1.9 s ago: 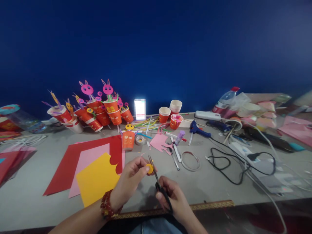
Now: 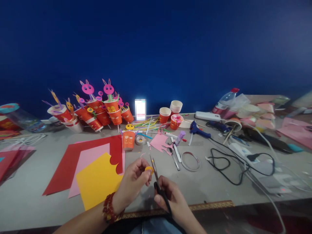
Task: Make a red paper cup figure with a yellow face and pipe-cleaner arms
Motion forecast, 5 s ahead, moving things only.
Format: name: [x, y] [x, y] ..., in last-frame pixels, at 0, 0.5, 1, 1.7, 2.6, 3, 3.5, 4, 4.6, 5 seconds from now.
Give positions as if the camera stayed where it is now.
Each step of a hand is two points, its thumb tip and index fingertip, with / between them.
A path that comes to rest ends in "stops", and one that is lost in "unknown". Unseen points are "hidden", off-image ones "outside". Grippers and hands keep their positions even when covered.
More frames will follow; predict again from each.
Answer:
black-handled scissors: [158, 184] [157, 184] [157, 184] [159, 185] [160, 185] [160, 184] [162, 186] [162, 194] [162, 193] [163, 195]
small yellow paper circle: [149, 170] [149, 170] [149, 171] [149, 172] [149, 173] [149, 171] [152, 170] [148, 163] [150, 167] [150, 169]
left hand: [155, 169]/[149, 172] [155, 170]/[149, 173] [155, 169]/[149, 173] [154, 174]/[148, 175] [155, 174]/[148, 175] [154, 170]/[149, 173] [151, 165]/[151, 170] [147, 160]/[149, 163] [149, 168]/[151, 167] [151, 168]/[152, 169]
right hand: [155, 198]/[160, 194] [155, 198]/[160, 194] [151, 196]/[162, 196] [156, 200]/[166, 195] [158, 197]/[166, 194] [159, 198]/[165, 195] [162, 198]/[162, 197] [163, 208]/[164, 207] [166, 210]/[163, 205] [169, 216]/[161, 207]

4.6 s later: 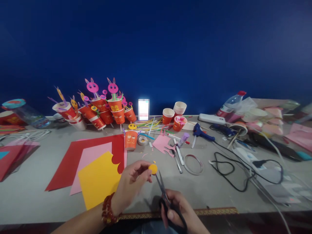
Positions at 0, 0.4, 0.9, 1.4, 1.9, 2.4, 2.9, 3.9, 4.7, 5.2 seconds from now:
black-handled scissors: [164, 196] [163, 198] [166, 195] [170, 197] [171, 200] [170, 199] [181, 195] [177, 184] [177, 180] [173, 174]
small yellow paper circle: [153, 169] [153, 171] [151, 173] [151, 174] [150, 174] [149, 174] [149, 177] [143, 172] [148, 179] [149, 179]
left hand: [152, 170]/[153, 168] [154, 170]/[155, 171] [155, 171]/[154, 176] [154, 175]/[151, 177] [153, 175]/[150, 177] [153, 175]/[149, 178] [153, 177]/[151, 182] [148, 173]/[141, 184] [153, 184]/[148, 176] [147, 181]/[148, 180]
right hand: [169, 215]/[164, 208] [172, 221]/[163, 210] [169, 222]/[162, 210] [169, 220]/[164, 210] [169, 216]/[166, 214] [168, 217]/[168, 214] [171, 211]/[175, 208] [173, 187]/[178, 187] [180, 183]/[179, 179] [160, 183]/[157, 181]

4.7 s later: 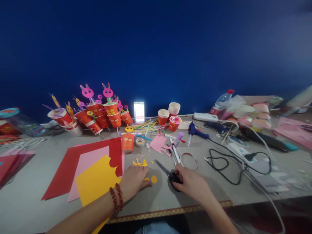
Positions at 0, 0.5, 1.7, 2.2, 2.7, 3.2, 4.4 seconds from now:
black-handled scissors: [170, 175] [164, 170] stops
yellow paper sheet: [97, 184] [97, 184] [99, 178] [99, 181] [100, 183] stops
red paper cup figure with yellow face: [128, 142] [128, 142] [128, 142] [128, 142] [128, 141] [112, 147] [125, 148]
left hand: [152, 184]/[146, 177] [145, 182]/[147, 181] [125, 176]/[127, 170] [122, 166]/[121, 157] [129, 143]/[119, 133] [112, 147]/[102, 137] [125, 150]/[116, 140]
right hand: [177, 181]/[177, 177] [158, 182]/[155, 181] [174, 161]/[176, 162] [174, 162]/[176, 164] [174, 161]/[177, 165] [173, 160]/[176, 164] unknown

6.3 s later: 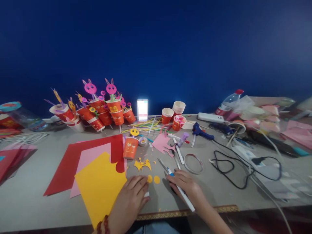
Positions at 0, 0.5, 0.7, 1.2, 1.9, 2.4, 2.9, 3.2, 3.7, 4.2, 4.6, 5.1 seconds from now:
white marker with blue tip: [181, 191] [169, 180] [166, 178] [164, 179] [164, 180] [166, 180] [165, 180] [165, 181] [164, 181] [163, 181] [164, 181] [165, 180]
right hand: [172, 181]/[165, 179] [159, 179]/[159, 181] [157, 178]/[157, 183] [156, 179]/[154, 183] [156, 180]/[156, 184] [158, 178]/[158, 183] [157, 180]/[157, 184] [157, 180]/[157, 185] [156, 179]/[154, 183] [155, 180]/[154, 184] [157, 182]/[156, 185] [158, 180]/[158, 184]

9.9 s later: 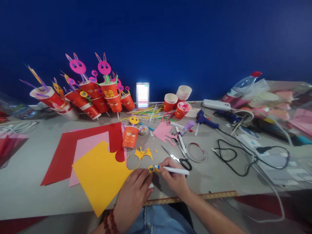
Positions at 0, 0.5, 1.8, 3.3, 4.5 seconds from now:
white marker with blue tip: [173, 170] [172, 184] [173, 174] [176, 172] [177, 172]
white marker cap: [151, 186] [152, 187] [159, 192] stops
left hand: [151, 187]/[153, 175] [152, 188]/[154, 175] [162, 195]/[161, 179] stops
right hand: [162, 165]/[161, 170] [166, 172]/[156, 168] [165, 168]/[162, 167] [166, 169]/[165, 174] [168, 167]/[167, 173]

